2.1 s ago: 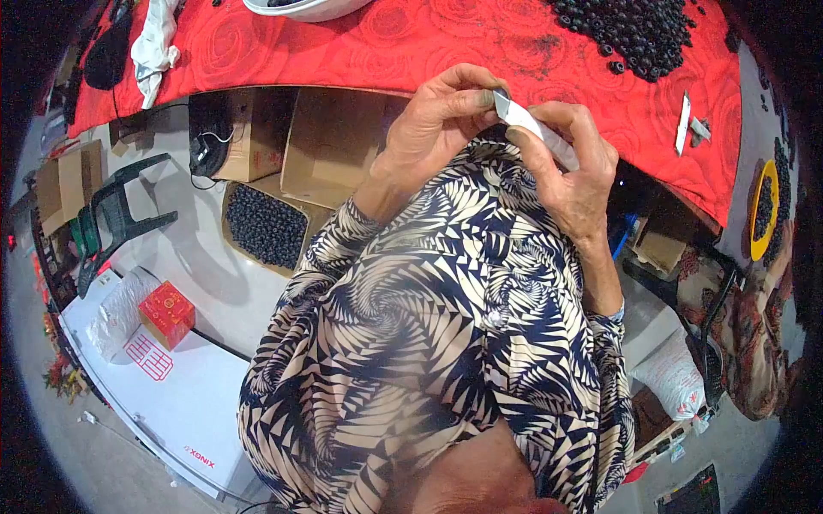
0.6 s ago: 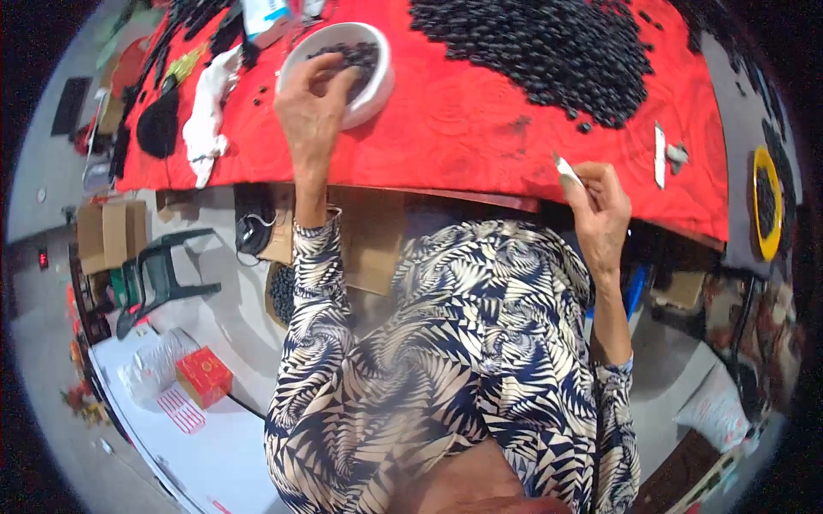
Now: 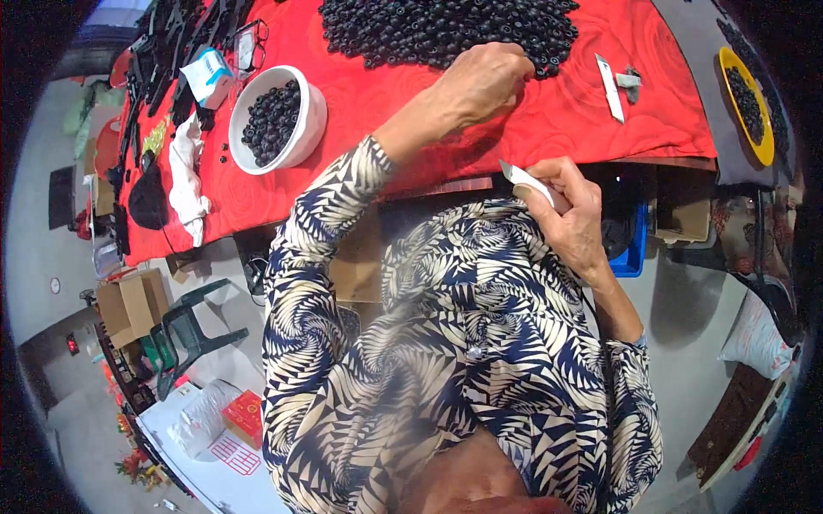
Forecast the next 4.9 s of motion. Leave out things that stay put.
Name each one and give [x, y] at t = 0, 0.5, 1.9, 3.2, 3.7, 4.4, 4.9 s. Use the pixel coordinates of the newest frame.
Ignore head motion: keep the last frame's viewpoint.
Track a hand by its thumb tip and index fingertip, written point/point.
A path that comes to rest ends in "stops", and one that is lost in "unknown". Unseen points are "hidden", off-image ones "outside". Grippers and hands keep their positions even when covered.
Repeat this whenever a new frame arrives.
white-handled utility knife: [530, 182] [528, 182] [449, 169] [451, 173] [485, 112] [485, 138] [497, 155]
small black plastic wheel: hidden hidden [411, 159] [423, 163] [430, 186] [418, 167] [364, 155]
left hand: [516, 86]/[526, 74] [517, 98]/[525, 85] [397, 171]/[402, 146] [405, 166]/[416, 147] [414, 191]/[423, 178] [402, 173]/[416, 155] [363, 155]/[370, 146]
right hand: [520, 192]/[532, 179] [518, 192]/[530, 179] [450, 184]/[460, 163] [448, 188]/[457, 166] [478, 113]/[492, 102] [482, 149]/[493, 137] [495, 165]/[504, 152]

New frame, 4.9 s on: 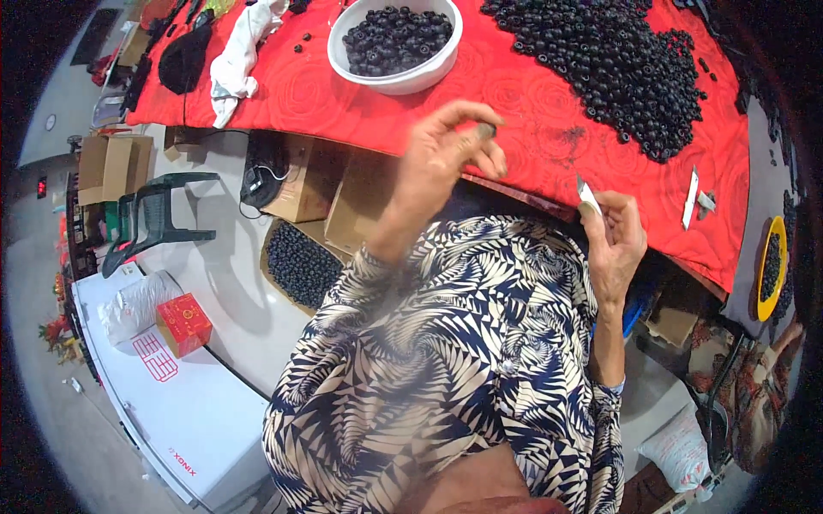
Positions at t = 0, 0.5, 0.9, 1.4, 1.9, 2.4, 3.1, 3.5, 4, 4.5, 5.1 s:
white-handled utility knife: [590, 200] [590, 205] [607, 238] [608, 238] [609, 235] [590, 200] [572, 190] [566, 192] [562, 193] [561, 194] [614, 163]
small black plastic wheel: hidden hidden hidden hidden hidden [536, 143] [537, 156] [540, 164] [538, 166] [535, 168] [535, 194]
left hand: [488, 130]/[497, 125] [403, 22]/[393, 8] [607, 124]/[618, 121] [606, 133]/[616, 129] [600, 137]/[612, 131] [531, 154]/[541, 133] [531, 165]/[536, 146] [526, 166]/[534, 145] [522, 167]/[532, 147] [521, 168]/[533, 150] [523, 192]/[531, 181]
right hand: [585, 207]/[596, 200] [585, 210]/[597, 205] [601, 242]/[612, 240] [601, 242]/[612, 239] [601, 241]/[613, 236] [583, 208]/[595, 202] [567, 202]/[584, 189] [557, 205]/[578, 192] [556, 205]/[576, 192] [553, 206]/[572, 193] [611, 169]/[620, 167]

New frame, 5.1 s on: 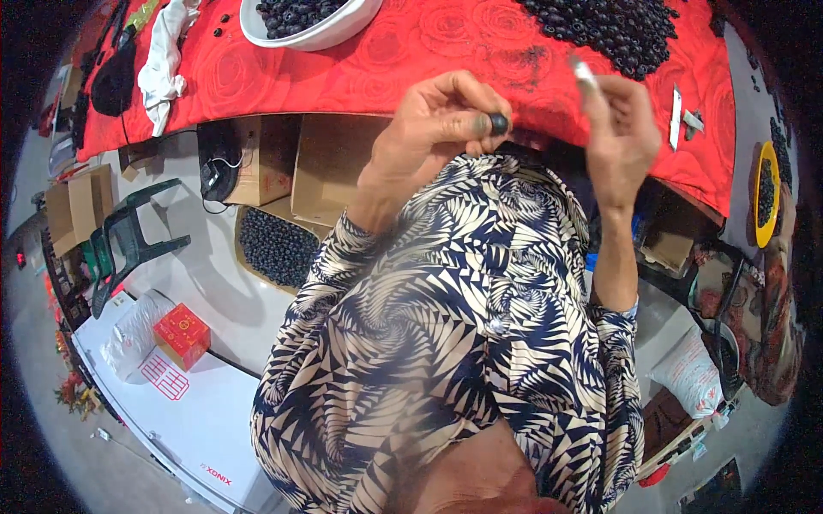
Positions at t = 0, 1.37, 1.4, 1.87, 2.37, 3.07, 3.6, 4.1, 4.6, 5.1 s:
white-handled utility knife: [588, 81] [545, 120] [542, 120] [528, 125] [527, 127] [536, 123] [537, 123] [530, 124] [525, 128] [524, 126]
small black plastic wheel: [498, 123] [499, 99] [498, 100] [494, 99] [493, 104] [491, 97] [490, 97] [495, 105] stops
left hand: [482, 123]/[490, 110] [482, 98]/[489, 81] [482, 98]/[488, 81] [477, 103]/[486, 81] [476, 107]/[484, 86] [475, 102]/[485, 84] [475, 95]/[485, 84] [485, 109]/[492, 89] [482, 114]/[484, 86] [480, 114]/[485, 86]
right hand: [585, 87]/[596, 85] [541, 131]/[556, 119] [539, 133]/[554, 120] [521, 140]/[542, 122] [517, 143]/[538, 123] [529, 134]/[547, 119] [528, 134]/[548, 121] [527, 136]/[544, 123] [519, 143]/[539, 125] [517, 143]/[536, 125]

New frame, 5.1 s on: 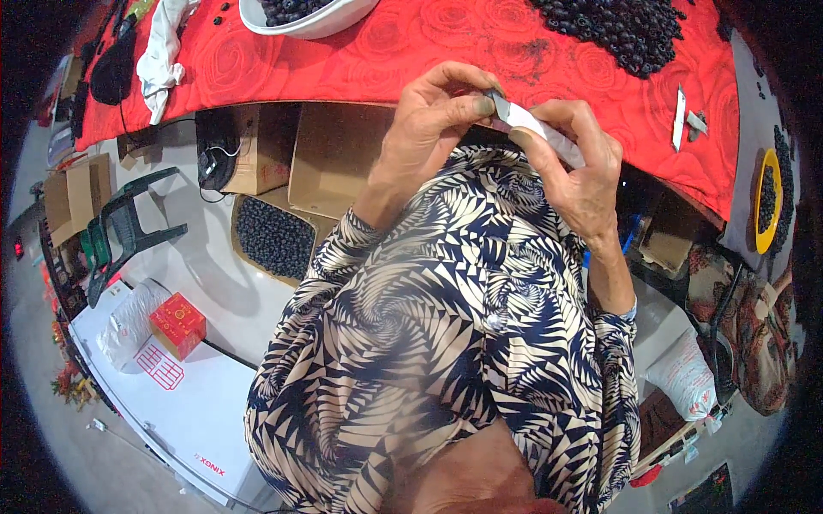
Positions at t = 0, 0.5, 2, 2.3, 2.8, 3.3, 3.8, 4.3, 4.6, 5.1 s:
white-handled utility knife: [526, 121] hidden [558, 103] [554, 102] [553, 97] [552, 97] [554, 96] [552, 97] stops
small black plastic wheel: [491, 100] [490, 103] [497, 95] [504, 105] [501, 105] [512, 114] [438, 35] hidden hidden hidden
left hand: [482, 107]/[487, 79] [478, 111]/[484, 83] [482, 92]/[499, 84] [488, 102]/[502, 94] [488, 101]/[495, 95] [497, 112]/[509, 107] [441, 51]/[436, 36] outside [253, 5]/outside outside

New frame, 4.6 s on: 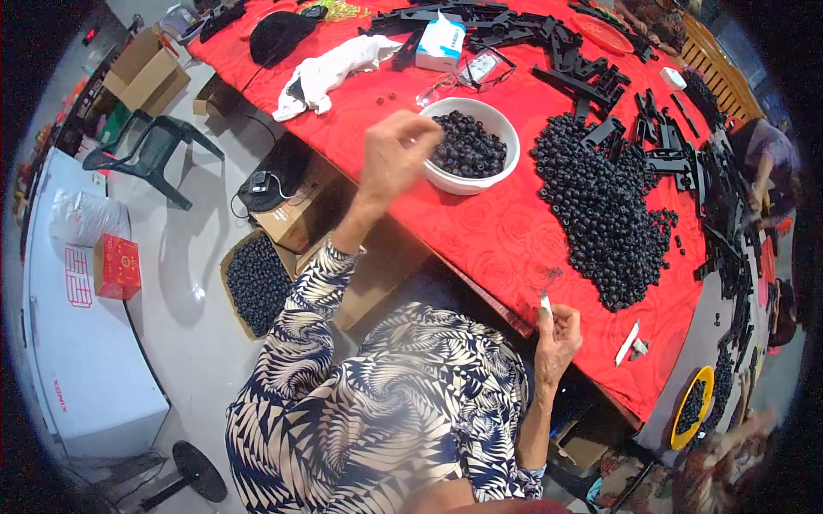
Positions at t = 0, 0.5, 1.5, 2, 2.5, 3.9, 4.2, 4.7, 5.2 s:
white-handled utility knife: [545, 306] [544, 310] [532, 315] [527, 326] [522, 333] [517, 349] [513, 330] [509, 323] [498, 337]
long black plastic bracket: [406, 50] [406, 50] [399, 43] [401, 24] outside hidden hidden hidden hidden
bunch of long black plastic brackets: [575, 86] [575, 86] [575, 86] [575, 86] [575, 86] [575, 86] [575, 86] [557, 72] [587, 17]
left hand: [431, 135]/[434, 129] [404, 75]/[389, 64] [386, 62]/[376, 66] [378, 35]/[370, 43] outside [548, 55]/[549, 39] [570, 57]/[566, 46] [580, 92]/[578, 61] [610, 20]/outside
right hand: [544, 310]/[550, 311] [539, 313]/[549, 311] [529, 319]/[538, 318] [522, 333]/[533, 330] [516, 338]/[529, 334] [499, 350]/[510, 344] [505, 340]/[515, 325] [495, 329]/[511, 318] [488, 340]/[495, 334]

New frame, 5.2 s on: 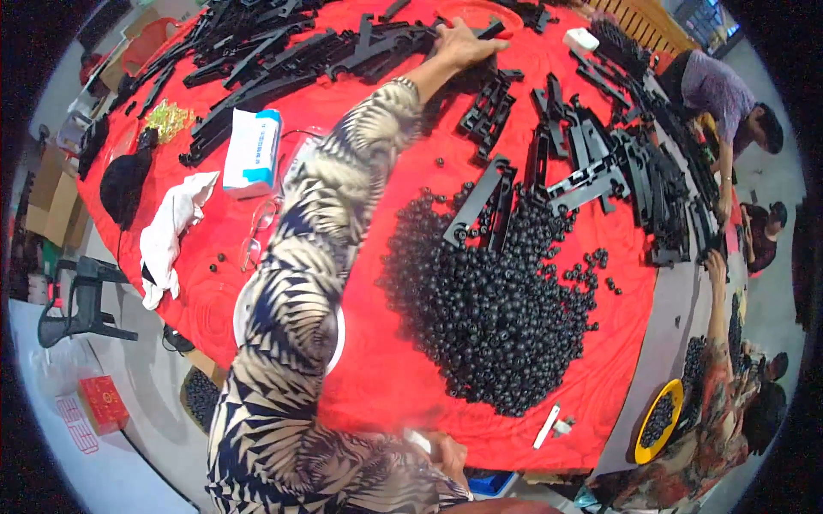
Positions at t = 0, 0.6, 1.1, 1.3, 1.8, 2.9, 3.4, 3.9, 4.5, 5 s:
bunch of black plastic brackets: [490, 109] [493, 119] [500, 98] [490, 93] [501, 85] hidden hidden hidden hidden hidden
flat dark grey plastic bracket: [477, 202] [477, 202] [477, 202] [477, 202] [474, 203] [546, 138] hidden hidden hidden hidden
long black plastic bracket: [502, 212] [502, 212] [502, 212] [502, 212] [502, 212] [502, 212] [497, 208] [528, 201] [570, 160] hidden
left hand: [496, 46]/[454, 22] [486, 134]/[447, 84] [498, 86]/[478, 68] [507, 75]/[487, 60] [519, 175]/[501, 162] [511, 77]/[499, 83] [533, 169]/[508, 153] [548, 127]/[553, 124] [518, 86]/[519, 85] [554, 126]/[530, 114]

